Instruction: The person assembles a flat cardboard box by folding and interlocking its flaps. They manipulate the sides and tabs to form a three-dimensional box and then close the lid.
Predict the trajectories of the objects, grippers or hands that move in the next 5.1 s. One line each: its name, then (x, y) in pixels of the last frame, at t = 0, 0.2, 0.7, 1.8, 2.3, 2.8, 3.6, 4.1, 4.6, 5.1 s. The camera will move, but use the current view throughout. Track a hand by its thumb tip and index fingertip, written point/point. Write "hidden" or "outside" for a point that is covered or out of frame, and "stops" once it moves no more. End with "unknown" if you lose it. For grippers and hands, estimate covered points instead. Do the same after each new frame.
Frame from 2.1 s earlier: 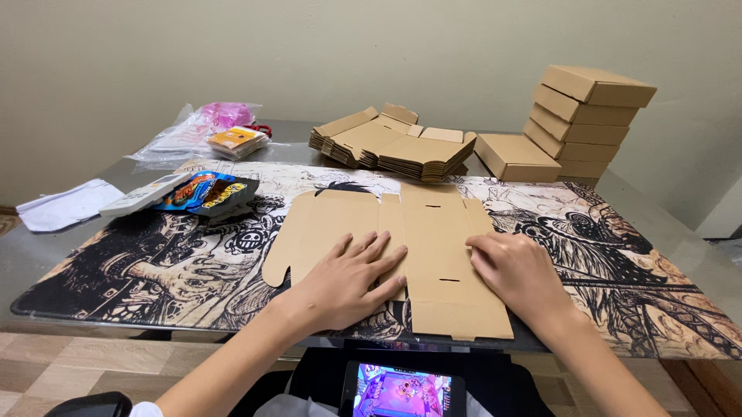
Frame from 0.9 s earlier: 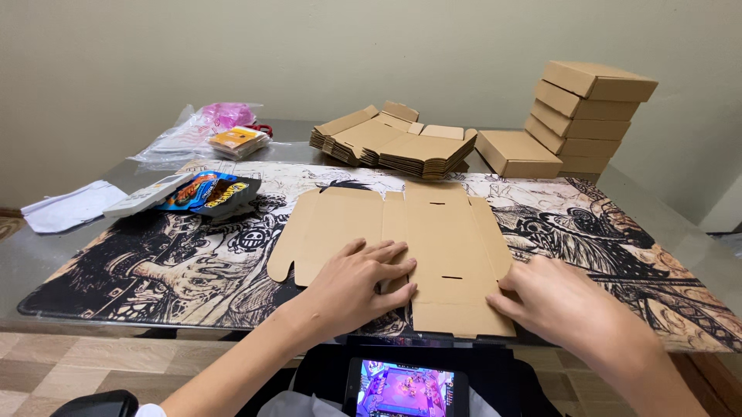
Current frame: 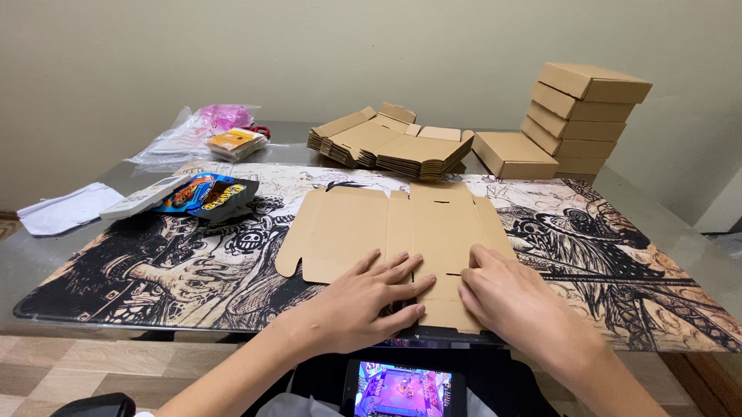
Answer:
brown cardboard box blank: (400, 246) (400, 245) (413, 248) (452, 260) (449, 260) (452, 276) (448, 287) (448, 288) (440, 285) (398, 267)
left hand: (422, 312)/(436, 279) (423, 310)/(436, 274) (386, 298)/(391, 271) (365, 298)/(350, 298) (352, 249)/(361, 235) (355, 251)/(366, 232) (363, 256)/(370, 232) (365, 254)/(372, 235) (358, 253)/(368, 236) (318, 240)/(332, 220)
right hand: (458, 286)/(480, 297) (452, 284)/(470, 291) (467, 280)/(492, 297) (445, 296)/(446, 303) (437, 272)/(419, 247) (430, 271)/(423, 240) (424, 269)/(419, 238) (423, 263)/(426, 234) (442, 262)/(442, 233) (480, 402)/(427, 277)

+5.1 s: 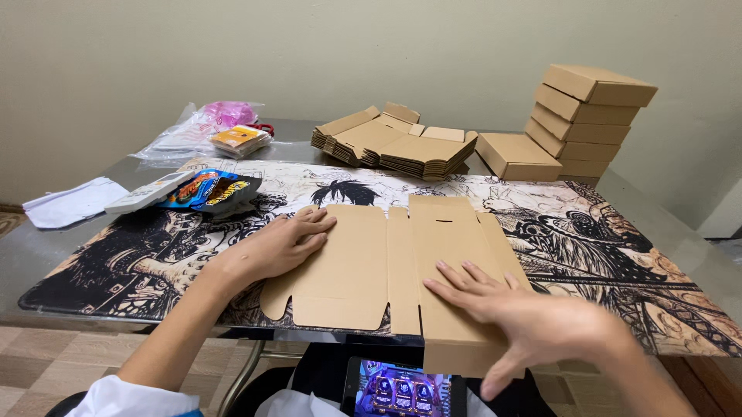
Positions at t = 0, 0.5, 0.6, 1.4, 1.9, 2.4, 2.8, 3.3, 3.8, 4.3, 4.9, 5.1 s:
brown cardboard box blank: (401, 266) (398, 260) (400, 258) (521, 141) (432, 111) (413, 147) (393, 162) (365, 140) (391, 141) (385, 142) (384, 140) (396, 128)
left hand: (322, 238)/(336, 219) (319, 233)/(333, 214) (319, 233)/(333, 214) (327, 200)/(322, 173) (343, 107)/(344, 115) (337, 137)/(331, 154) (344, 143)/(338, 156) (311, 125)/(306, 143) (358, 156)/(348, 161) (353, 153)/(339, 156) (349, 147)/(337, 151) (345, 126)/(357, 136)
right hand: (482, 403)/(430, 277) (488, 370)/(428, 282) (486, 337)/(444, 283) (636, 39)/(639, 25) (528, 110)/(525, 118) (489, 141)/(487, 150) (478, 158)/(484, 155) (466, 144)/(462, 150) (488, 153)/(493, 148) (476, 155)/(493, 139) (473, 158)/(486, 138) (480, 157)/(500, 141)

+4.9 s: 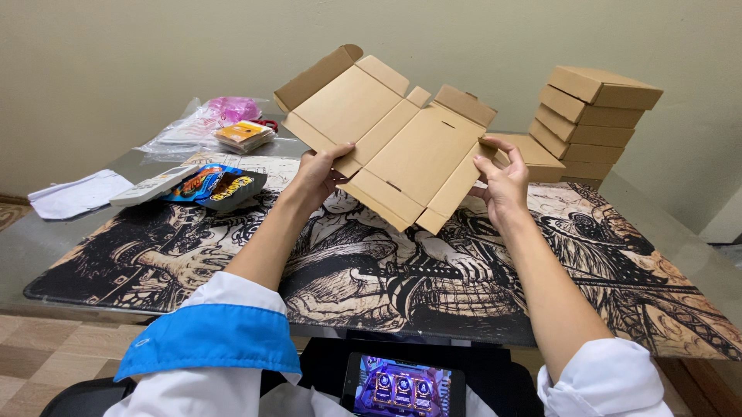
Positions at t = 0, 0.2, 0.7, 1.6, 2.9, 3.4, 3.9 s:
brown cardboard box blank: (388, 139) (401, 127) (417, 119) (400, 116) (410, 111) (409, 118) (403, 116)
left hand: (353, 145)/(341, 148) (350, 124)/(362, 134) (392, 146)/(399, 164) (395, 165)/(375, 163) (397, 154)/(386, 158) (394, 157)/(394, 154) (394, 164)/(380, 161)
right hand: (476, 158)/(489, 139) (483, 158)/(503, 142) (486, 155)/(507, 144) (481, 142)/(486, 145) (481, 157)/(490, 144) (484, 157)/(493, 150) (469, 158)/(475, 145)

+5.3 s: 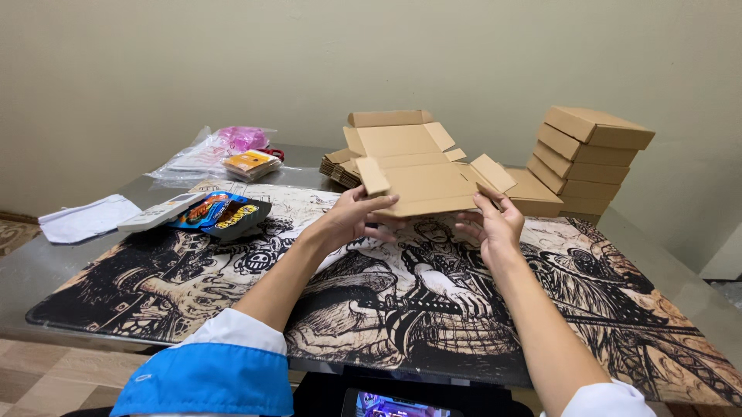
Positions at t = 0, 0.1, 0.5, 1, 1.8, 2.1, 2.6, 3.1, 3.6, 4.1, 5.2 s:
brown cardboard box blank: (413, 162) (415, 163) (410, 155) (413, 142) (413, 141) (425, 148) (430, 157) (430, 158) (428, 153) stops
left hand: (398, 198)/(392, 190) (399, 195)/(388, 182) (404, 202)/(394, 200) (406, 210)/(391, 193) (398, 213)/(387, 191) (390, 217)/(388, 192) (381, 214)/(385, 197) (394, 220)/(391, 201) (387, 215)/(383, 195) (392, 217)/(386, 197) (379, 186)/(382, 190)
right hand: (474, 195)/(480, 190) (479, 198)/(485, 194) (468, 193)/(475, 185) (497, 184)/(492, 191) (502, 174)/(498, 186) (520, 186)/(511, 196) (478, 192)/(494, 184) (476, 198)/(491, 175) (472, 179)/(480, 170) (473, 181)/(483, 169) (501, 189)/(498, 188)

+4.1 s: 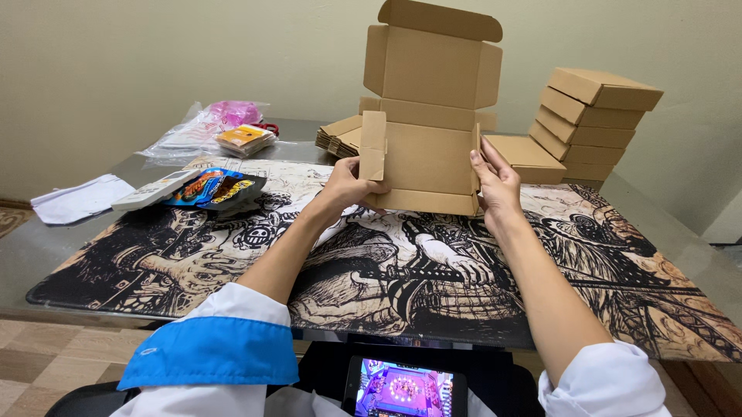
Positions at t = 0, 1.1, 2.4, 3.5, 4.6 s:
brown cardboard box blank: (429, 118) (424, 118) (406, 116) (407, 119) (408, 131)
left hand: (389, 188)/(383, 168) (375, 156)/(379, 160) (361, 145)/(357, 156) (357, 140)/(360, 156) (357, 145)/(344, 147)
right hand: (473, 149)/(483, 136) (501, 157)/(499, 156) (460, 161)/(476, 139) (463, 160)/(479, 141) (471, 163)/(479, 158)

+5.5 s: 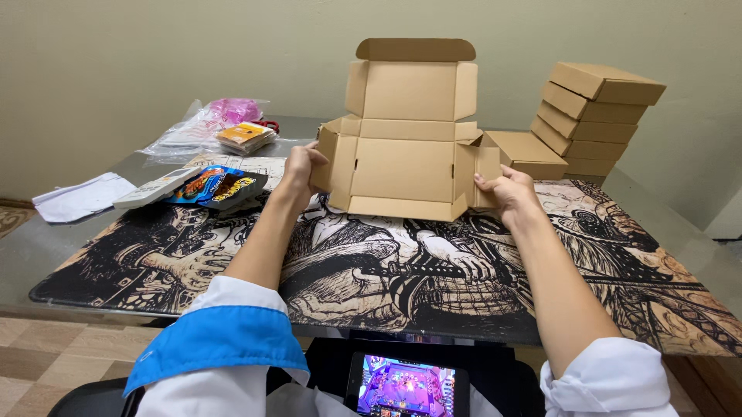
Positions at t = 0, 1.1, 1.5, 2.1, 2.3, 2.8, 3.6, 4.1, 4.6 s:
brown cardboard box blank: (408, 136) (408, 153) (409, 150) (412, 150) (415, 147) (421, 140) (421, 153) (414, 160) (415, 159)
left hand: (326, 160)/(324, 143) (344, 170)/(349, 140) (349, 163)/(350, 133) (352, 161)/(355, 131) (354, 161)/(355, 128) (357, 160)/(357, 129) (362, 152)/(358, 146) (365, 158)/(358, 148) (372, 155)/(358, 141)
right hand: (477, 184)/(491, 167) (485, 182)/(481, 158) (485, 182)/(477, 158) (471, 173)/(477, 136) (462, 167)/(468, 131) (473, 153)/(489, 136) (468, 143)/(480, 141) (457, 147)/(469, 148) (477, 141)/(486, 136)

